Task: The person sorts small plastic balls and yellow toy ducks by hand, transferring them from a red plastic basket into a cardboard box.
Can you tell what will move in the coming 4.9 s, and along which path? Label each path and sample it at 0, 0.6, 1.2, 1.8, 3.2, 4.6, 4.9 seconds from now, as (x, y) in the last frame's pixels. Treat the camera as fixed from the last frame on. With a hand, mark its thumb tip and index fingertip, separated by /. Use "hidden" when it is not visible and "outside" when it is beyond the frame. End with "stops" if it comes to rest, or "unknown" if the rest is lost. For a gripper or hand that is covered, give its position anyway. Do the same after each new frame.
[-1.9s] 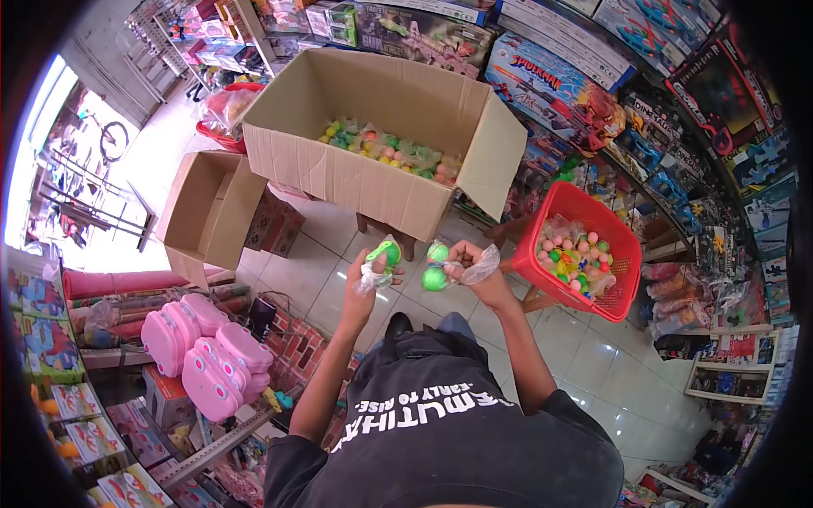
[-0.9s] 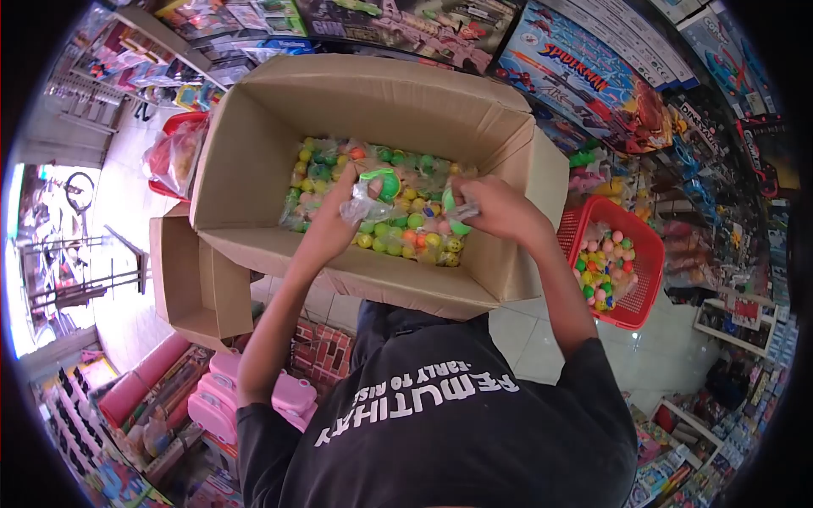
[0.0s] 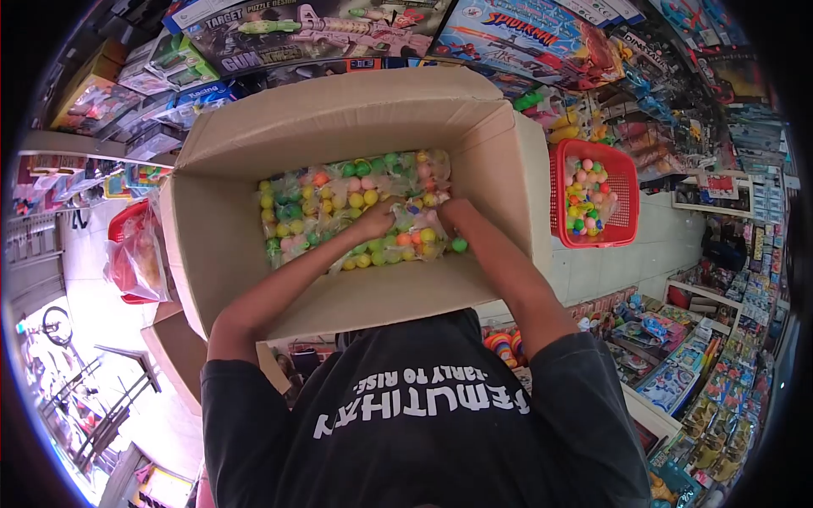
bagged green clacker balls with green handle: (404, 212) (423, 237) (423, 233) (413, 206) (434, 214) stops
left hand: (390, 215)/(405, 202) (414, 237)/(425, 224) (421, 233)/(426, 222) (411, 206)/(408, 196) (433, 225)/(434, 210) (430, 213)/(438, 195) (431, 217)/(435, 197)
right hand: (449, 241)/(451, 227) (445, 240)/(451, 239) (438, 245)/(449, 239) (431, 214)/(436, 200) (448, 220)/(440, 206) stops

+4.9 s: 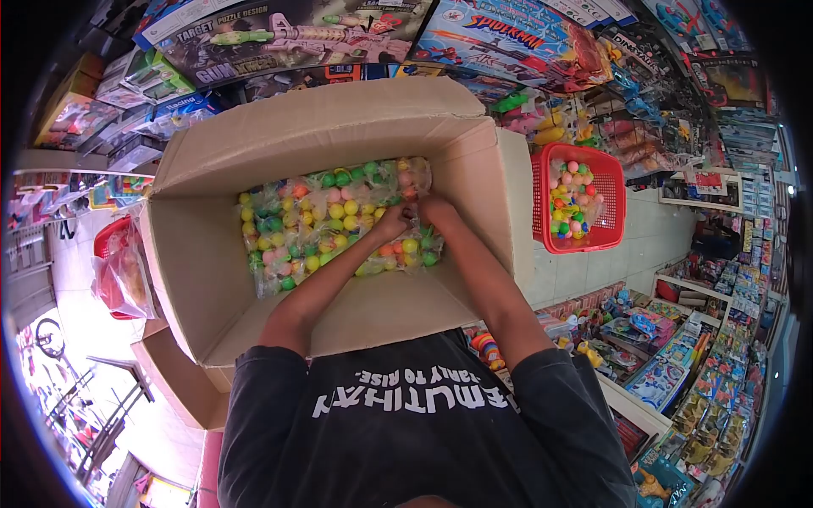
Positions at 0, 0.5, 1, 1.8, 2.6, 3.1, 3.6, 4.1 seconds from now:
left hand: (413, 226)/(417, 205) (414, 228)/(418, 200) (392, 217)/(404, 198) (394, 359)/(401, 346) (455, 313)/(448, 304) (540, 294)/(538, 287) (572, 228)/(571, 216) (562, 217)/(560, 207)
right hand: (427, 226)/(422, 215) (427, 227)/(424, 215) (428, 210)/(431, 197) (436, 311)/(436, 307) (492, 334)/(487, 333) (543, 296)/(537, 292) (592, 254)/(583, 252) (530, 218)/(524, 210)

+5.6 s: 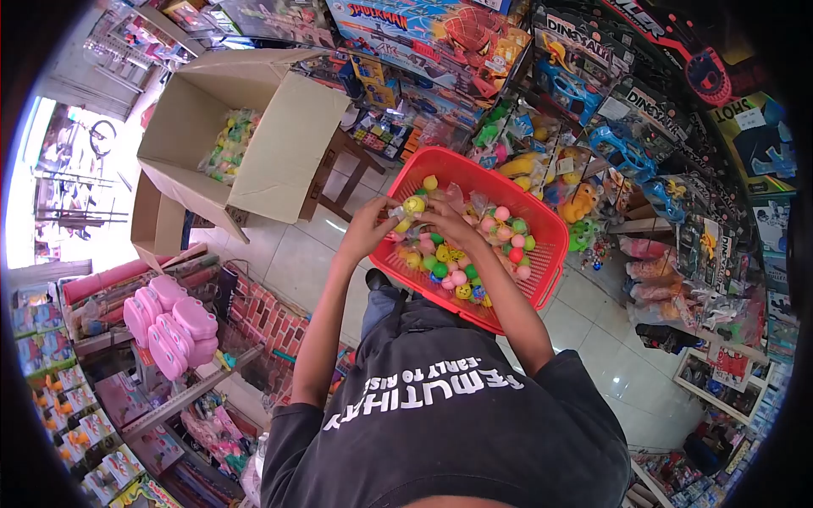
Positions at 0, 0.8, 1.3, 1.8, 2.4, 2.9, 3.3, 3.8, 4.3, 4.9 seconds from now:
bagged pair of yellow balls: (409, 212) (389, 225) (378, 232) (330, 238) (230, 255) (197, 200) (214, 140) (263, 124) (279, 133) (294, 140)
bagged yellow balls with orange handle: hidden hidden (421, 248) (313, 268) (199, 282) (182, 196) (218, 142) (271, 150) (296, 175) (292, 173)
left hand: (401, 218)/(396, 206) (378, 219)/(379, 220) (365, 234)/(366, 234) (296, 254)/(298, 251) (198, 284)/(191, 278) (160, 200)/(158, 202) (176, 133)/(172, 137) (223, 113)/(223, 109) (243, 114)/(246, 114) (258, 120)/(265, 125)
right hand: (416, 218)/(408, 208) (416, 249)/(416, 242) (433, 239)/(429, 231) (324, 280)/(342, 274) (212, 297)/(207, 279) (188, 205)/(191, 193) (222, 141)/(225, 131) (268, 150)/(273, 145) (294, 178)/(300, 171) (291, 168)/(300, 163)

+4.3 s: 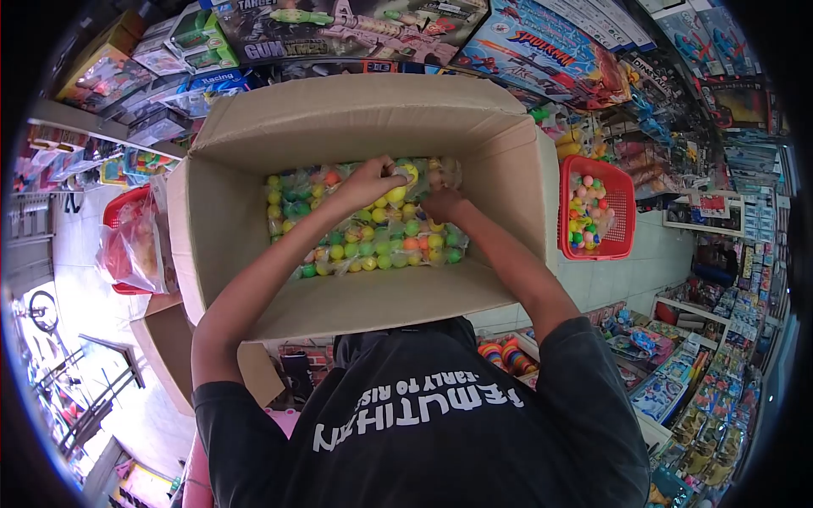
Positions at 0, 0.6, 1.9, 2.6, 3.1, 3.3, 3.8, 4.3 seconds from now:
bagged pair of yellow balls: (399, 183) (405, 182) (434, 192) (432, 193) hidden hidden hidden hidden
left hand: (407, 179)/(391, 176) (411, 179)/(400, 181) (428, 205)/(437, 186) (429, 202)/(435, 185) (417, 220)/(423, 208) (416, 314)/(419, 299) (424, 363)/(433, 351) (435, 303)/(432, 298)
right hand: (439, 225)/(434, 214) (434, 216)/(432, 206) (441, 188)/(438, 184) (443, 184)/(442, 181) (464, 196)/(455, 187) (503, 314)/(489, 298) (463, 313)/(460, 313) (487, 312)/(483, 311)

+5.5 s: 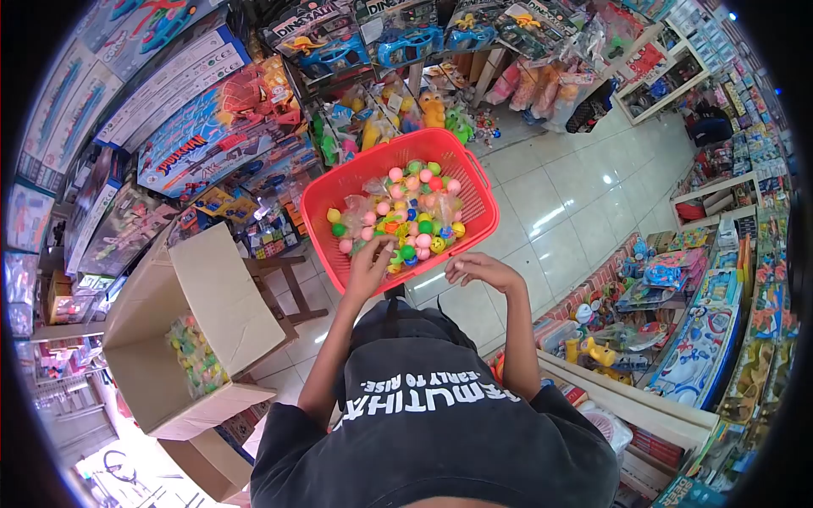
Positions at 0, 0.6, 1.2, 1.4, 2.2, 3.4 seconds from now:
bagged pair of pink balls: hidden hidden (438, 205) (442, 208) (440, 211) (396, 183)
left hand: (390, 249)/(395, 242) (408, 222)/(408, 212) (429, 199)/(427, 190) (438, 203)/(435, 196) (438, 212)/(432, 206) (381, 181)/(383, 176)
right hand: (458, 264)/(450, 272) (442, 194)/(437, 189) (441, 210)/(435, 197) (448, 214)/(442, 206) (451, 225)/(443, 205) (412, 199)/(405, 191)

